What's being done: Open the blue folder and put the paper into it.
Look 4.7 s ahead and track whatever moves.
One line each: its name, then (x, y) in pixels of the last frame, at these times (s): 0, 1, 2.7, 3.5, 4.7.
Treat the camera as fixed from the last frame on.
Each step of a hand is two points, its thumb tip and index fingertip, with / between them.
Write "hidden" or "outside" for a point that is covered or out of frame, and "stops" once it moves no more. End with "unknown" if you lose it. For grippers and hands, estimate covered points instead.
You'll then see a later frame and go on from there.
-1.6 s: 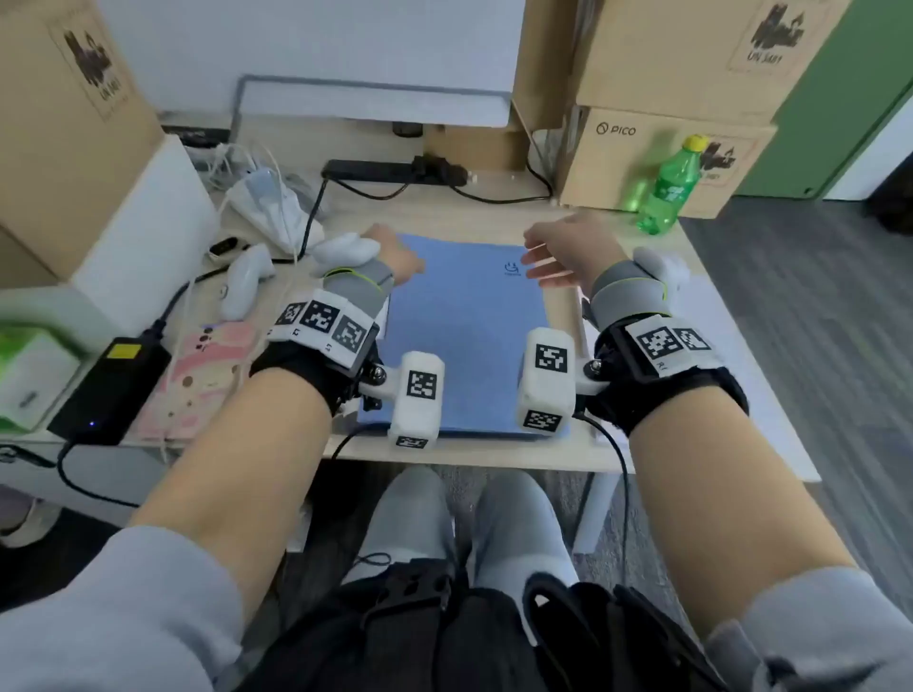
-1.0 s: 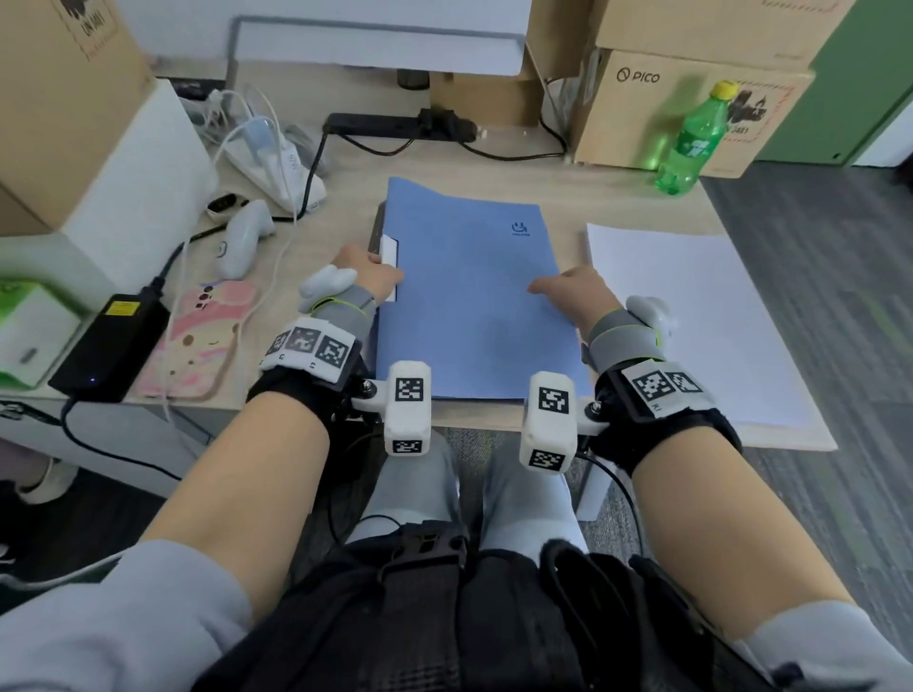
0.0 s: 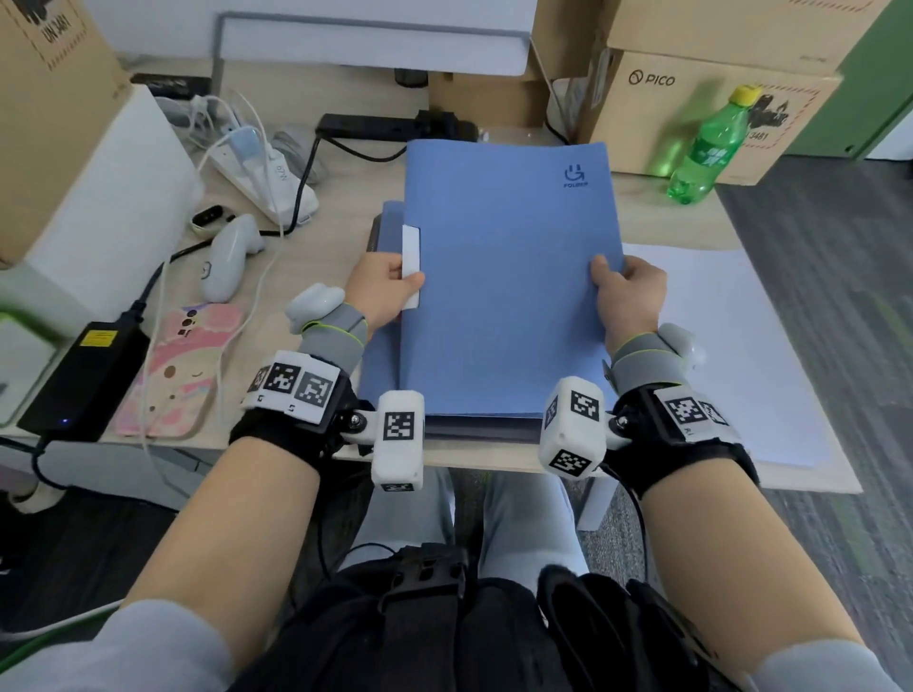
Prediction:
blue folder with white clip: (509, 278) (543, 311) (471, 307) (474, 308) (447, 298)
left hand: (418, 277)/(428, 277) (411, 244)/(413, 228) (324, 349)/(316, 327) (382, 333)/(383, 297) (602, 287)/(603, 255)
right hand: (595, 262)/(596, 279) (630, 281)/(630, 284) (385, 324)/(407, 273) (433, 349)/(454, 288) (721, 355)/(739, 338)

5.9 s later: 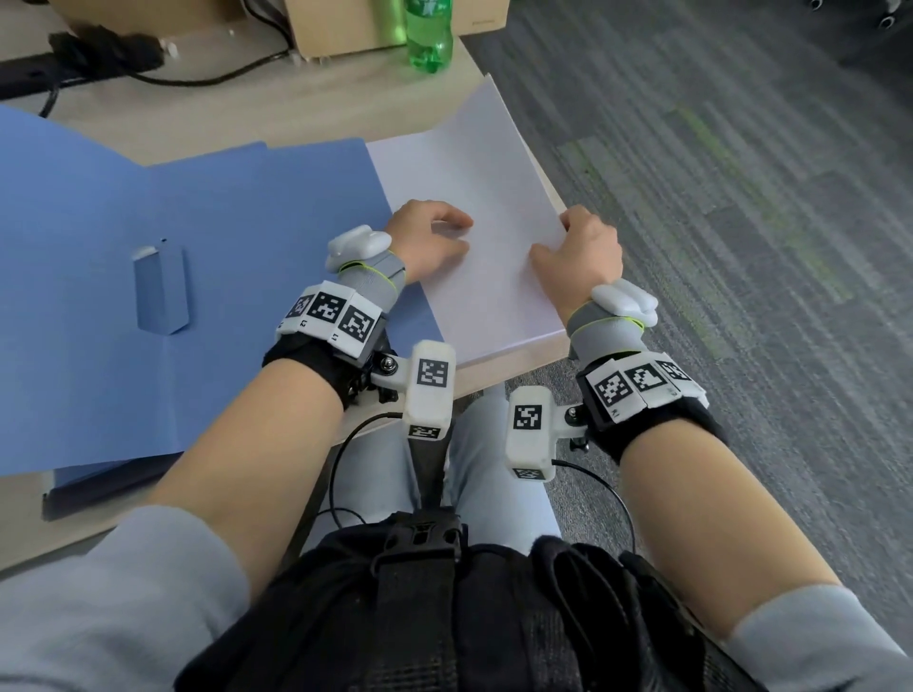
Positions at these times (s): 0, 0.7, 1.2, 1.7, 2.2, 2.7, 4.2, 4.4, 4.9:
blue folder with white clip: (193, 293) (193, 293) (193, 293) (193, 293) (193, 293) (193, 293) (38, 269) (59, 262) (56, 268)
white paper sheets: (478, 228) (495, 97) (375, 46) (195, 66) (153, 51) (184, 71) (262, 260) stops
left hand: (463, 244)/(471, 223) (420, 182)/(389, 145) (267, 140)/(268, 122) (115, 169)/(106, 144) (90, 164)/(75, 129) (125, 154)/(124, 117) (186, 283)/(157, 282) (196, 287)/(161, 284) (186, 288)/(170, 290)
right hand: (545, 248)/(557, 227) (628, 124)/(630, 98) (525, 140)/(525, 135) (327, 155)/(328, 129) (309, 189)/(309, 143) (309, 205)/(315, 160) (346, 256)/(380, 240) (339, 243)/(378, 237) (330, 248)/(376, 235)

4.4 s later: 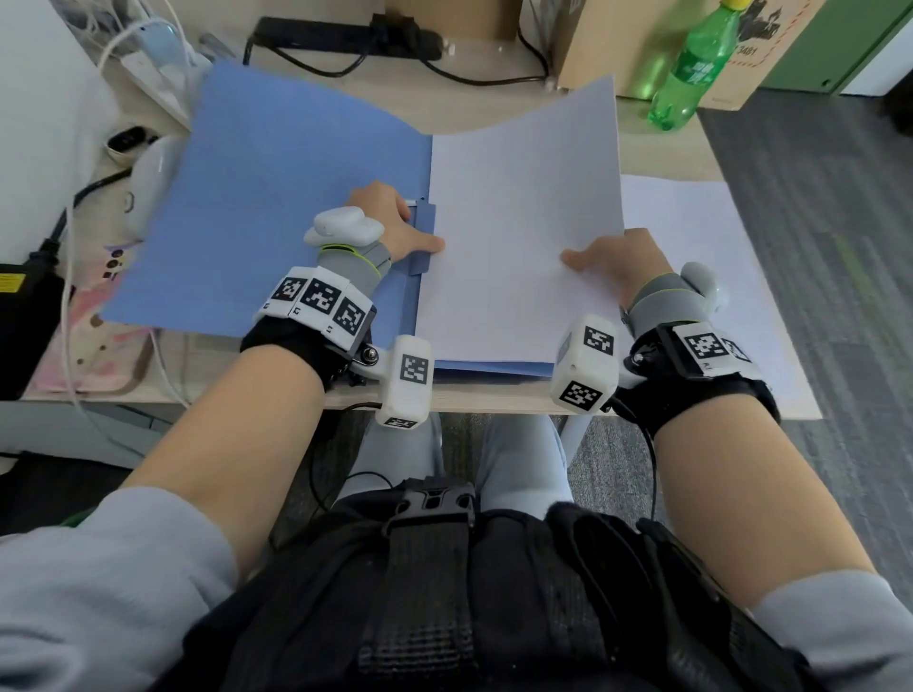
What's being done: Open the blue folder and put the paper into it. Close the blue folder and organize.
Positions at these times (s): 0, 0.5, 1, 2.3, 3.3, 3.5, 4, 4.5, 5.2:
blue folder with white clip: (335, 185) (329, 187) (333, 182) (327, 194) (347, 251) (317, 255) (433, 259) (520, 253) (520, 274)
white paper sheets: (521, 235) (513, 236) (509, 235) (502, 247) (509, 252) (509, 251) (539, 244) (479, 341) hidden
left hand: (443, 241)/(410, 229) (432, 239)/(414, 236) (424, 223)/(403, 229) (433, 235)/(411, 229) (198, 246)/(134, 226) (162, 220)/(178, 174) (421, 92)/(476, 166) (437, 278)/(435, 291) (459, 313)/(437, 272)
right hand: (571, 246)/(593, 252) (557, 247)/(588, 250) (543, 252)/(571, 252) (531, 254)/(596, 202) (432, 291)/(423, 260) (434, 293)/(419, 254) (422, 291)/(416, 275) (492, 308)/(492, 303) (617, 286)/(606, 270)

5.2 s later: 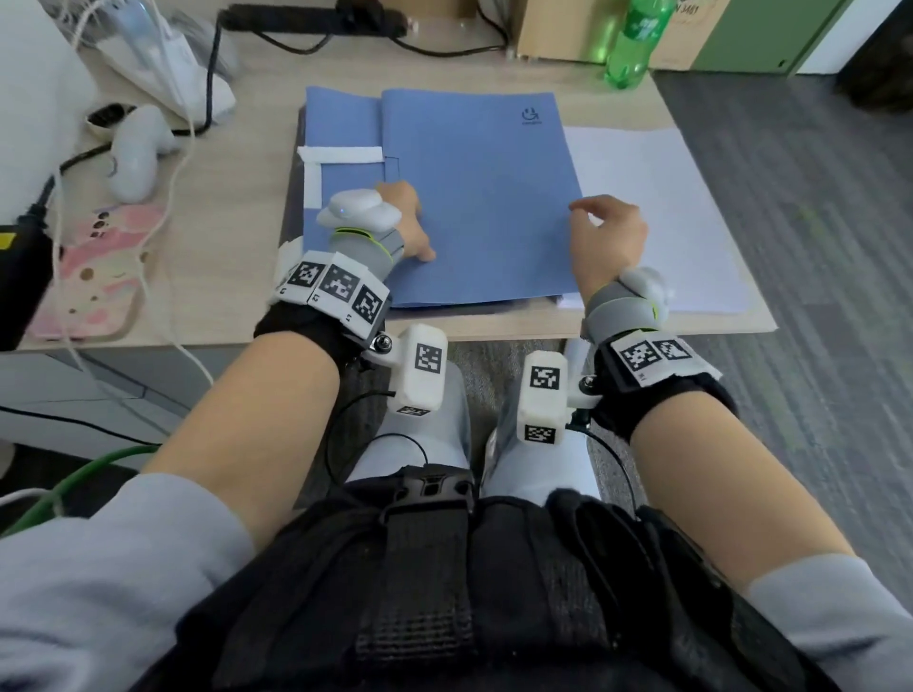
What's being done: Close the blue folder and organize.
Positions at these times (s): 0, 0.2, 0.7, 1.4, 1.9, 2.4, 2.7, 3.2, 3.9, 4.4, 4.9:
blue folder with white clip: (485, 197) (478, 193) (474, 188) (472, 198) stops
left hand: (435, 254)/(413, 221) (435, 245)/(416, 210) (403, 217)/(409, 205) (356, 154)/(358, 151) (364, 152)/(368, 147) (349, 143)/(371, 153) (346, 139)/(366, 154) (345, 145)/(359, 159) (355, 148)/(368, 162) (364, 164)/(371, 160) (357, 111)/(419, 147)
right hand: (579, 215)/(569, 204) (540, 221)/(564, 203) (454, 196)/(463, 164) (469, 177)/(521, 152) (468, 178)/(517, 156) stops

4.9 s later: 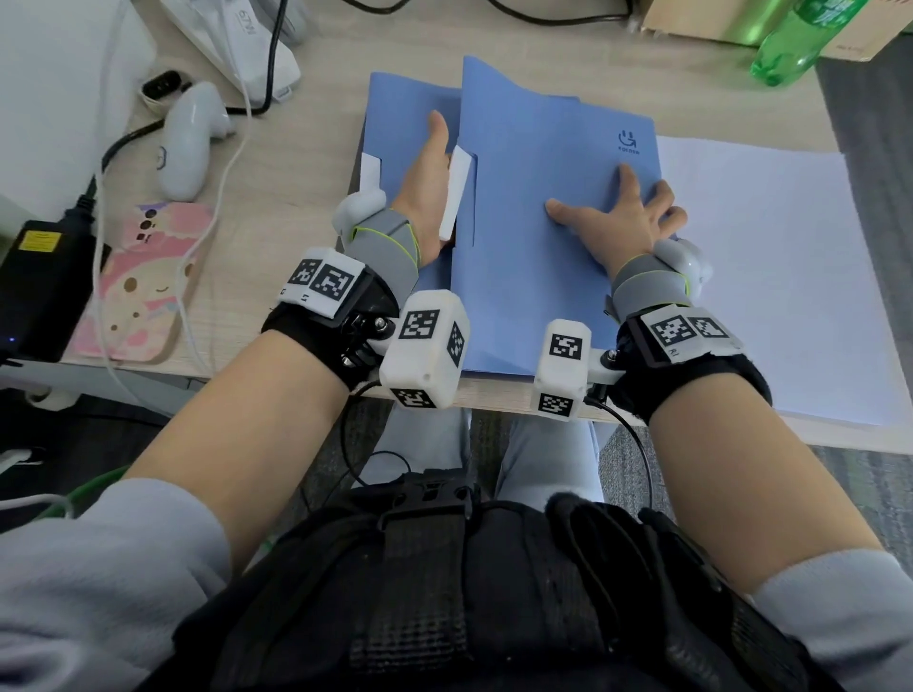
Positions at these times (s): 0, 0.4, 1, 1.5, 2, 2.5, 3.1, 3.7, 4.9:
blue folder with white clip: (553, 228) (552, 228) (530, 203) (512, 216) (515, 227) (504, 224) (513, 226) (512, 231) (467, 220)
blue folder with white clip: (402, 128) (402, 128) (402, 128) (402, 128) (402, 128) (402, 128) (402, 128) (360, 180) outside
left hand: (437, 117)/(503, 161) (486, 193)/(502, 178) (398, 114)/(434, 145) (368, 113)/(428, 149) (435, 129)/(466, 150) (408, 157)/(452, 168) (405, 171)/(438, 167) (354, 180)/(340, 152) outside
right hand: (548, 205)/(618, 171) (550, 200)/(618, 173) (595, 164)/(618, 184) (586, 179)/(612, 189) (581, 177)/(605, 180) (594, 195)/(611, 215) (603, 199)/(616, 191) (603, 192)/(617, 187) (464, 205)/(500, 175)

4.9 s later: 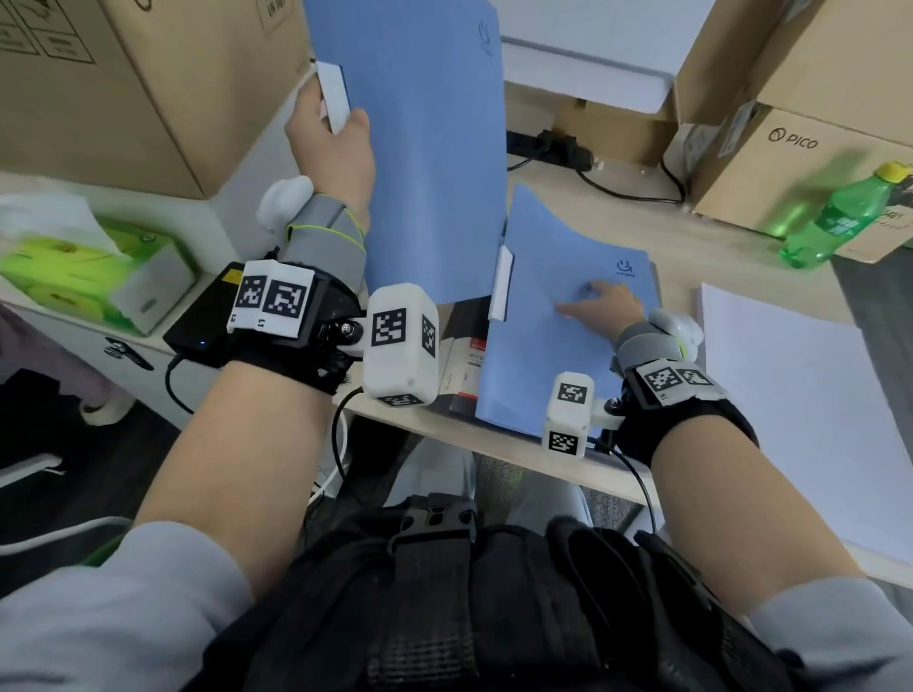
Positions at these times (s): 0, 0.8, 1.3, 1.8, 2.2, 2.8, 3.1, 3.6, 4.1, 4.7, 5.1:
blue folder with white clip: (559, 321) (534, 256) (534, 256) (534, 256) (534, 256) (534, 256) (534, 256) (534, 256) (534, 256) hidden hidden
blue folder with white clip: (421, 143) (585, 289) (653, 341) (660, 350) (667, 357) (719, 378) (718, 378) (584, 361) (555, 346) (574, 350) (592, 339)
left hand: (356, 129)/(359, 108) (488, 255)/(493, 252) (544, 317)/(548, 311) (499, 269)/(497, 257) (552, 296)/(561, 288) (588, 324)/(585, 313) (614, 325)/(604, 321) (432, 217)/(444, 270) (376, 306)/(373, 269) (519, 303)/(547, 276) (611, 355)/(619, 323)
right hand: (555, 310)/(582, 294) (684, 319)/(675, 323) (743, 381)/(730, 376) (759, 382)/(749, 361) (745, 398)/(739, 381) (812, 352)/(786, 365) (838, 298)/(734, 287) (500, 304)/(521, 256) (478, 317)/(493, 288) (607, 345)/(604, 324) (713, 399)/(743, 381)

